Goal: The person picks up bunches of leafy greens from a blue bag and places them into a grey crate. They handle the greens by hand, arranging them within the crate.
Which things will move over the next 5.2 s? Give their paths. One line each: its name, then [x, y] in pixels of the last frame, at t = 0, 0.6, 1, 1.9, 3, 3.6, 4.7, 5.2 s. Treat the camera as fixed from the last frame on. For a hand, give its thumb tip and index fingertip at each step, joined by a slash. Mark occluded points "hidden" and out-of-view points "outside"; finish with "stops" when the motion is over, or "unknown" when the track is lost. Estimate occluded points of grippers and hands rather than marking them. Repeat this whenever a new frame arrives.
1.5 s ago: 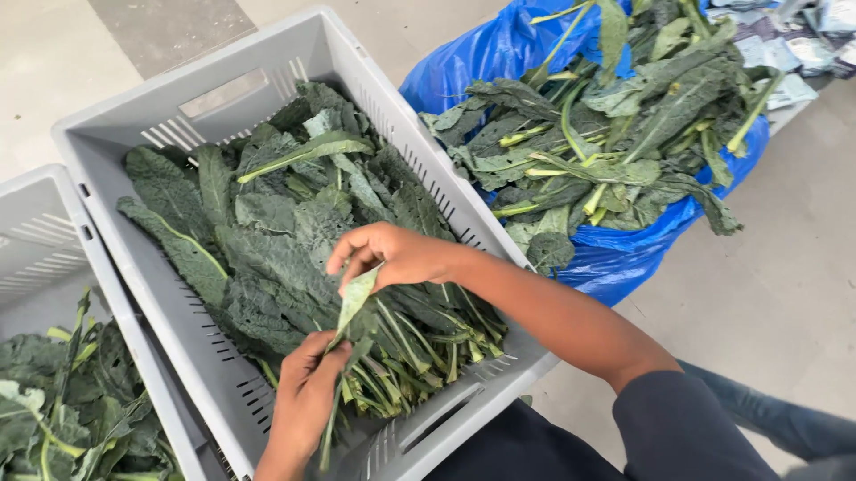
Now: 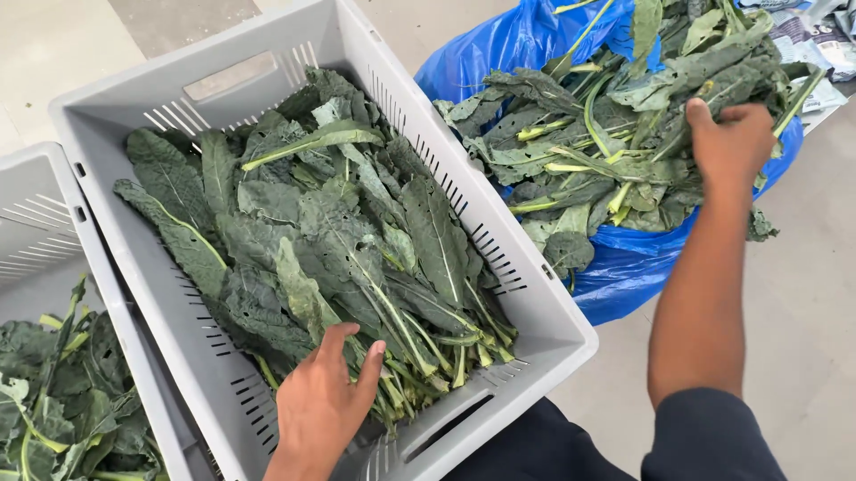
broad kale leaf with yellow spot: [698, 110] [703, 82] [708, 56] [330, 290] [355, 275] [354, 243] [362, 255] outside
left hand: [379, 349]/[351, 325] [370, 349]/[346, 332] [377, 348]/[353, 333] [320, 300]/[311, 318] [294, 305]/[280, 284] [351, 311]/[329, 288] [233, 310]/[287, 299] [377, 337]/[363, 331]

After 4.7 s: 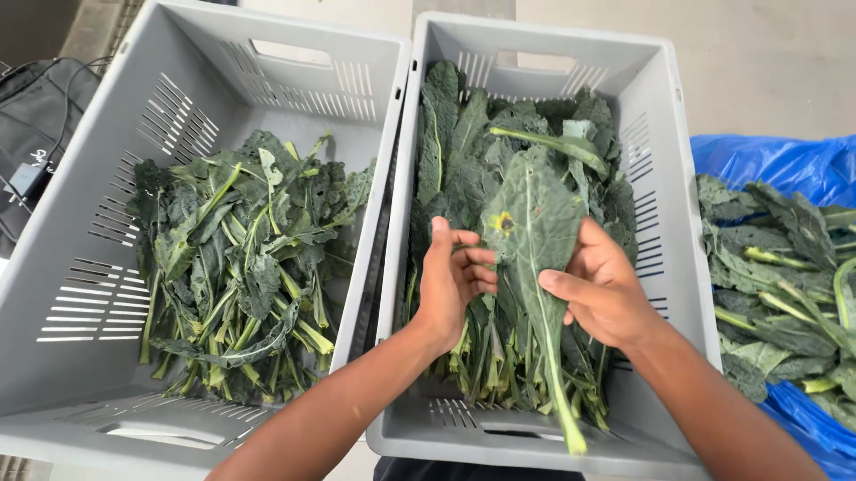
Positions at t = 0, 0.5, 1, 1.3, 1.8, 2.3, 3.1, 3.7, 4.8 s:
broad kale leaf with yellow spot: [538, 251] [199, 216] [198, 215] [198, 215] [198, 215] [198, 215] [198, 215] [198, 215] hidden
narrow kale leaf with long stem: hidden hidden hidden hidden [784, 252] outside [800, 224] [525, 291] hidden
left hand: [440, 225]/[472, 244] [505, 322]/[500, 309] [514, 331]/[494, 299] [513, 341]/[495, 306] [510, 344]/[495, 308] [511, 346]/[497, 310] [529, 332]/[513, 309] [455, 250]/[466, 255] [478, 319]/[464, 293]
right hand: [543, 276]/[538, 227] [322, 298]/[315, 231] outside [801, 303]/[852, 252] [813, 273]/[815, 275] outside [765, 281]/outside [522, 289]/[520, 264] outside

